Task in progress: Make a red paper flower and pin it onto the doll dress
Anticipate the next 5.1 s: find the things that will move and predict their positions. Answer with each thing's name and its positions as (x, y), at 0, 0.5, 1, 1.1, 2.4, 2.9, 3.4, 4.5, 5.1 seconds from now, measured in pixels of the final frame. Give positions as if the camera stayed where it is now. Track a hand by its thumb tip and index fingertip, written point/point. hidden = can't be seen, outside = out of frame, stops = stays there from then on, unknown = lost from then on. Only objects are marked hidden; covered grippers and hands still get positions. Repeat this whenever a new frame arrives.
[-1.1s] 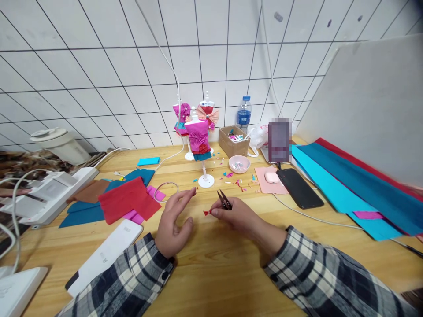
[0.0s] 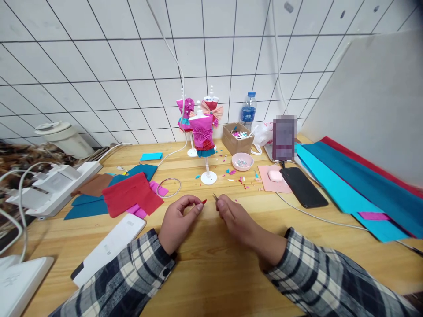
black thread snips: (217, 202) (210, 208) (211, 210) (210, 210) (213, 208) (213, 206) (225, 196) hidden (249, 202)
right hand: (219, 201)/(218, 213) (213, 208)/(212, 222) (212, 209)/(213, 220) (212, 209)/(213, 221) (211, 207)/(216, 219) (211, 207)/(215, 218) (221, 197)/(227, 201) (224, 199)/(223, 200) (212, 207)/(212, 208)

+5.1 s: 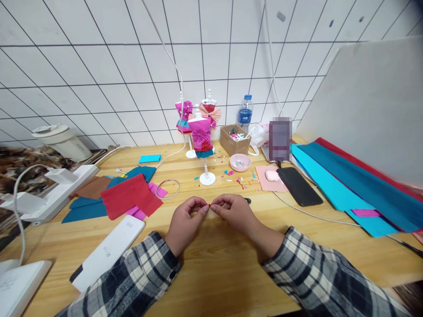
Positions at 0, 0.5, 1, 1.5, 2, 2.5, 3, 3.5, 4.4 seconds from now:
small red paper piece: (210, 206) (211, 206) (208, 208) (211, 209) (211, 207) (209, 204) (212, 206) (213, 210) (212, 215)
left hand: (210, 206)/(208, 207) (209, 208)/(211, 205) (208, 205)/(207, 205) (210, 207)/(209, 208) (212, 206)/(212, 208) (211, 207)/(211, 208) (214, 213)/(213, 215) (211, 216)/(211, 219) (210, 214)/(211, 216)
right hand: (211, 207)/(212, 208) (214, 208)/(214, 209) (213, 210)/(213, 211) (210, 211)/(212, 211) (213, 205)/(216, 206) (212, 209)/(213, 208) (216, 210)/(216, 211) (211, 217)/(213, 216) (214, 212)/(214, 211)

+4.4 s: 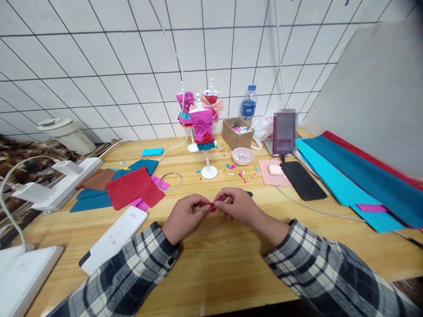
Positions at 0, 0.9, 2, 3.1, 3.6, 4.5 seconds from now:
right hand: (214, 205)/(215, 203) (215, 206)/(216, 205) (217, 206)/(214, 201) (219, 211)/(219, 215) (215, 212)/(214, 212) (213, 212)/(215, 213)

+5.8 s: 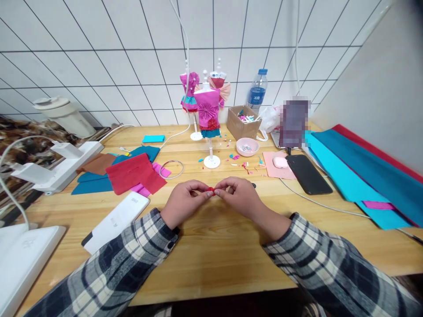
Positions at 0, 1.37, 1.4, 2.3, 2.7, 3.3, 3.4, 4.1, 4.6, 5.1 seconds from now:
small red paper piece: (211, 190) (213, 185) (213, 185) (214, 195) (216, 190) (209, 189) (208, 187) (204, 181) (208, 184) (209, 185)
black thread snips: (253, 185) (253, 185) (253, 185) (253, 185) (253, 185) (236, 183) (237, 182) (221, 181) (214, 190) (215, 190)
left hand: (215, 193)/(211, 193) (218, 192)/(213, 179) (217, 192)/(213, 178) (216, 197)/(214, 199) (217, 193)/(215, 189) (212, 191)/(209, 192) (211, 189)/(208, 190) (205, 183)/(205, 184) (210, 186)/(210, 188) (212, 186)/(212, 188)
right hand: (216, 192)/(215, 191) (218, 184)/(218, 187) (218, 185)/(218, 187) (216, 194)/(216, 192) (217, 187)/(219, 189) (241, 180)/(245, 175) (242, 180)/(246, 180) (220, 185)/(217, 193) (212, 196)/(212, 202) (212, 195)/(211, 200)

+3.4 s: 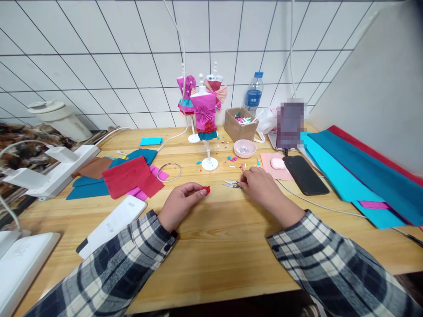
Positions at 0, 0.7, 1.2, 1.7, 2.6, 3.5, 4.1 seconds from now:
small red paper piece: (206, 189) (202, 184) (206, 187) (207, 188) (207, 190) (207, 192) (212, 199)
black thread snips: (235, 184) (219, 184) (212, 193) (213, 193) (213, 194) (215, 194) (224, 191)
left hand: (209, 192)/(206, 193) (203, 186)/(203, 187) (208, 189)/(208, 191) (210, 189)/(210, 191) (211, 191)/(209, 192) (209, 194)/(208, 195) (216, 203)/(215, 201)
right hand: (240, 182)/(244, 182) (218, 187)/(215, 196) (210, 199)/(210, 205) (210, 198)/(209, 202) (212, 198)/(213, 206) (216, 197)/(221, 206) (217, 197)/(219, 201)

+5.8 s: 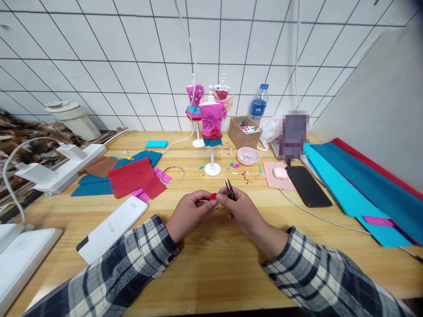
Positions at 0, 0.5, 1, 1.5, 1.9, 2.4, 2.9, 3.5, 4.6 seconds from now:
black thread snips: (230, 190) (231, 191) (230, 190) (214, 198) stops
left hand: (220, 201)/(219, 202) (218, 202)/(217, 204) (215, 198)/(213, 199) (209, 193)/(210, 195) (213, 196)/(212, 197) stops
right hand: (217, 196)/(219, 197) (217, 197)/(220, 199) (220, 192)/(220, 197) (212, 204)/(212, 210) (212, 203)/(214, 211) (213, 203)/(212, 211) (214, 204)/(214, 212) (216, 200)/(218, 210) (214, 204)/(217, 212)

